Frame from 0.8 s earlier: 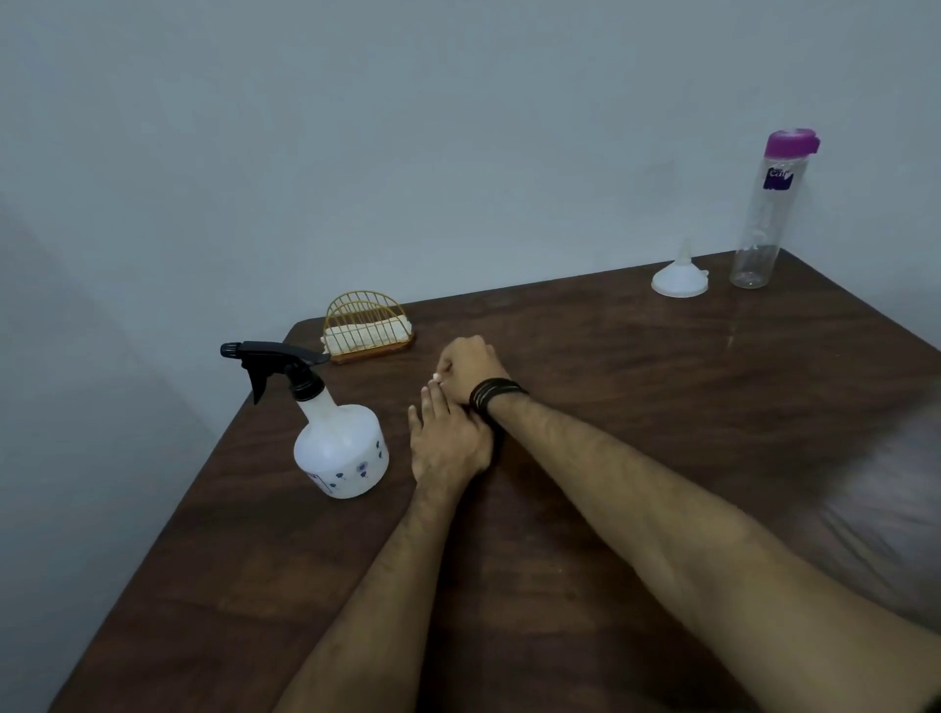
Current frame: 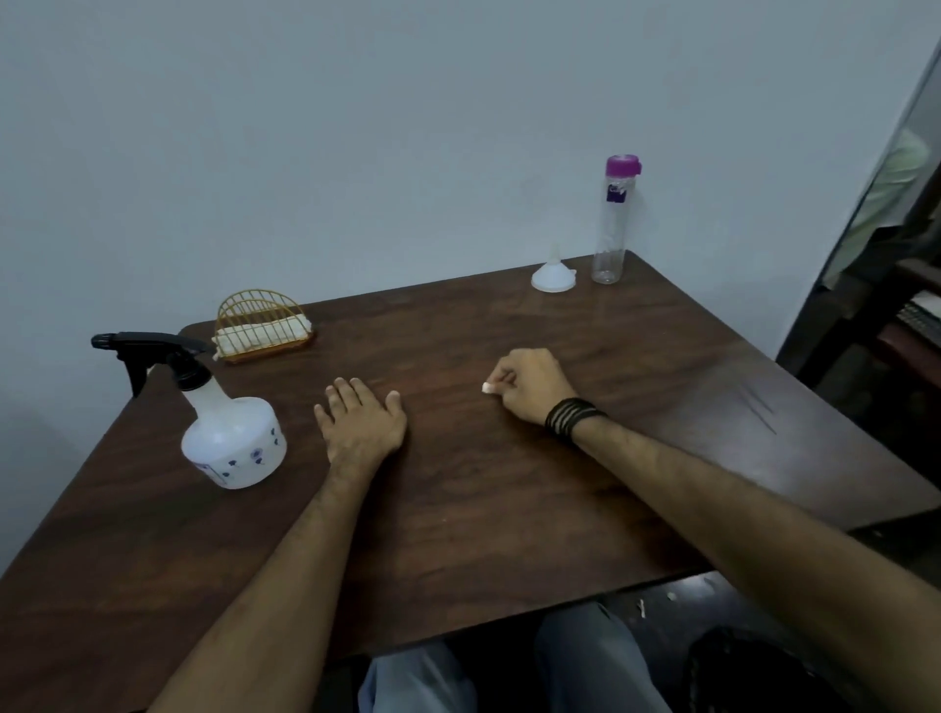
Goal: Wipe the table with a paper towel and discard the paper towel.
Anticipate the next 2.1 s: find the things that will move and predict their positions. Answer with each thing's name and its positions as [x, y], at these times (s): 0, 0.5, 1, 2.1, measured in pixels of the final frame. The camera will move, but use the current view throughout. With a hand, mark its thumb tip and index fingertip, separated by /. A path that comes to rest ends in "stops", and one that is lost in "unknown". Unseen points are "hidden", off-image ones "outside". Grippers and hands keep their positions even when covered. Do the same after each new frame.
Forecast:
crumpled white paper towel: [488, 388] [621, 399] [754, 443] outside
left hand: [392, 394]/[351, 382] [499, 414]/[455, 387] [666, 473]/[641, 424] outside/[784, 684]
right hand: [489, 390]/[490, 390] [618, 400]/[620, 400] [738, 411]/[723, 410] outside

